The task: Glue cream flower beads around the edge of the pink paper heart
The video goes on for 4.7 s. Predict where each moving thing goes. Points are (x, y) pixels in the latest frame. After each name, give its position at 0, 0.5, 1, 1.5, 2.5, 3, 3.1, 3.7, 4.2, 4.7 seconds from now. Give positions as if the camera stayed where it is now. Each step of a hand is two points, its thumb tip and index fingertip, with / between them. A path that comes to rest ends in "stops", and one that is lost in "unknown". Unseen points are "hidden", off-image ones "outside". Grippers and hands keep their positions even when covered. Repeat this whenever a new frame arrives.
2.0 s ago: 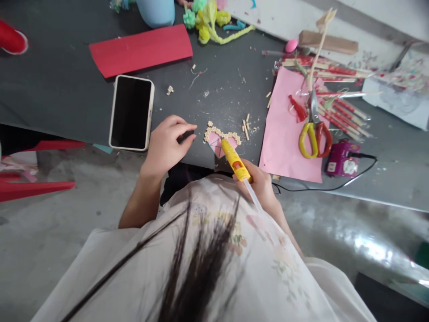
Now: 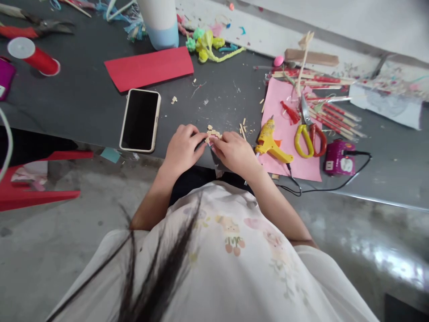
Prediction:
pink paper heart with beaded edge: (212, 140) (214, 141) (221, 144) (218, 145) (218, 144) (217, 140) (216, 139) (217, 135) (218, 139) (220, 142)
left hand: (206, 144)/(207, 136) (207, 142)/(208, 136) (202, 142)/(206, 135) (213, 157)/(217, 155) (211, 156)/(209, 157) (213, 145)/(212, 143) (216, 142)/(213, 150) (213, 136)/(209, 149) (211, 143)/(217, 147) (216, 143)/(219, 149)
right hand: (216, 146)/(211, 140) (220, 148)/(218, 151) (247, 129)/(246, 129) (223, 140)/(222, 137) (222, 137)/(225, 138) (227, 134)/(227, 132) (227, 135)/(226, 131) (230, 131)/(229, 116) (225, 133)/(218, 124) (223, 127)/(222, 128)

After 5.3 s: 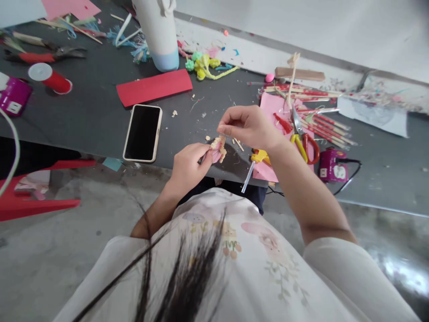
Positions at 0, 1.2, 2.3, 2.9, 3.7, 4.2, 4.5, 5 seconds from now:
pink paper heart with beaded edge: (217, 151) (207, 145) (193, 138) (209, 133) (214, 134) (223, 142) (229, 148) (227, 149)
left hand: (211, 152)/(215, 156) (200, 138)/(191, 154) (186, 131)/(177, 149) (205, 124)/(192, 144) (208, 125)/(200, 139) (217, 134)/(205, 149) (227, 140)/(218, 151) (230, 136)/(222, 138)
right hand: (216, 129)/(221, 132) (238, 139)/(243, 144) (242, 155)/(244, 157) (237, 135)/(228, 134) (260, 129)/(262, 132) (242, 127)/(232, 135) (230, 130)/(228, 136) (228, 134)/(225, 138)

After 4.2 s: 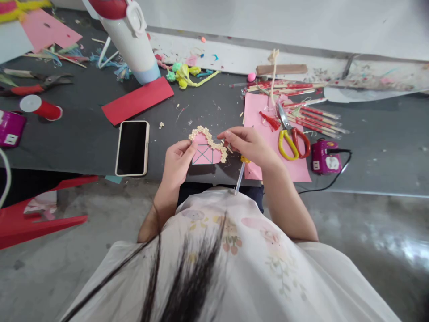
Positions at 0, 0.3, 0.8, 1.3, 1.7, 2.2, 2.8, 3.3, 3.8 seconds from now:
pink paper heart with beaded edge: (207, 149) (213, 155) (212, 156) (211, 152) (208, 145) (206, 146) (205, 148) (210, 152) (212, 159)
left hand: (199, 143)/(191, 158) (209, 149)/(205, 158) (212, 143)/(207, 146) (205, 147)/(201, 140) (205, 143)/(204, 138) (204, 139)/(203, 140) (185, 137)/(188, 141) (185, 135)/(187, 134) (204, 147)/(202, 147)
right hand: (223, 133)/(217, 140) (211, 138)/(212, 143) (210, 142)/(210, 145) (213, 138)/(214, 141) (215, 135)/(214, 137) (212, 139)/(209, 139) (216, 135)/(214, 138) (218, 137)/(218, 142) (217, 145)/(217, 149)

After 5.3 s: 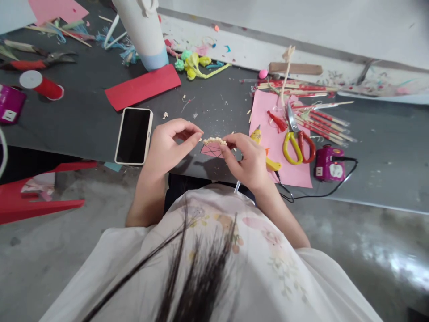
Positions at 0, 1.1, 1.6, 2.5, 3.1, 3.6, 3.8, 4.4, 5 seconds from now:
left hand: (202, 134)/(202, 135) (200, 141)/(201, 145) (198, 138)/(199, 139) (202, 145)/(201, 146) (200, 146)/(200, 148) stops
right hand: (223, 147)/(220, 145) (219, 150)/(217, 150) (222, 150)/(219, 148) (220, 160)/(210, 152) (217, 160)/(207, 153) (219, 157)/(212, 151) (222, 156)/(214, 149) (220, 157)/(212, 148) (219, 158)/(210, 149)

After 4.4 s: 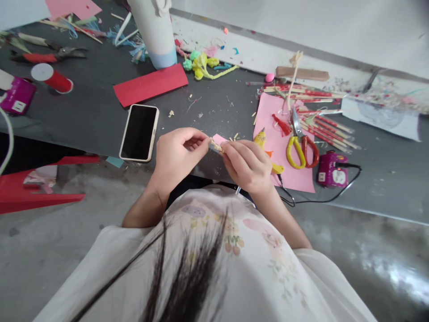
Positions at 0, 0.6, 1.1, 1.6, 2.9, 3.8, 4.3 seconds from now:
pink paper heart with beaded edge: (218, 143) (217, 144) (222, 144) (223, 151) (224, 158) (235, 156) (250, 159)
left hand: (207, 142)/(209, 142) (204, 144)/(206, 143) (204, 142)/(208, 142) (208, 149)/(213, 148) (208, 149)/(209, 147) (195, 125)/(194, 130) (221, 143)/(223, 133)
right hand: (225, 157)/(218, 147) (224, 157)/(215, 148) (231, 152)/(225, 145) (233, 149)/(227, 145) (228, 148)/(224, 145) (243, 145)/(237, 143) (259, 146)/(252, 146)

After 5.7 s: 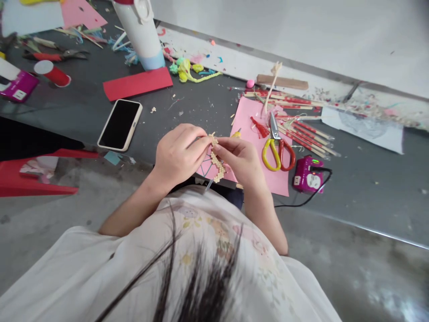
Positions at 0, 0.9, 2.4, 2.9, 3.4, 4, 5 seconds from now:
pink paper heart with beaded edge: (211, 162) (205, 162) (206, 164) (207, 161) (205, 153) (203, 159) (189, 159)
left hand: (206, 144)/(211, 145) (191, 121)/(185, 130) (180, 122)/(173, 130) (172, 138)/(174, 141) (200, 148)/(200, 145) (199, 148)/(198, 145) (194, 142)/(191, 143)
right hand: (212, 146)/(206, 141) (210, 148)/(205, 143) (210, 152)/(207, 146) (214, 147)/(210, 142) (211, 141)/(210, 136) (209, 143)/(204, 138) (196, 148)/(200, 143)

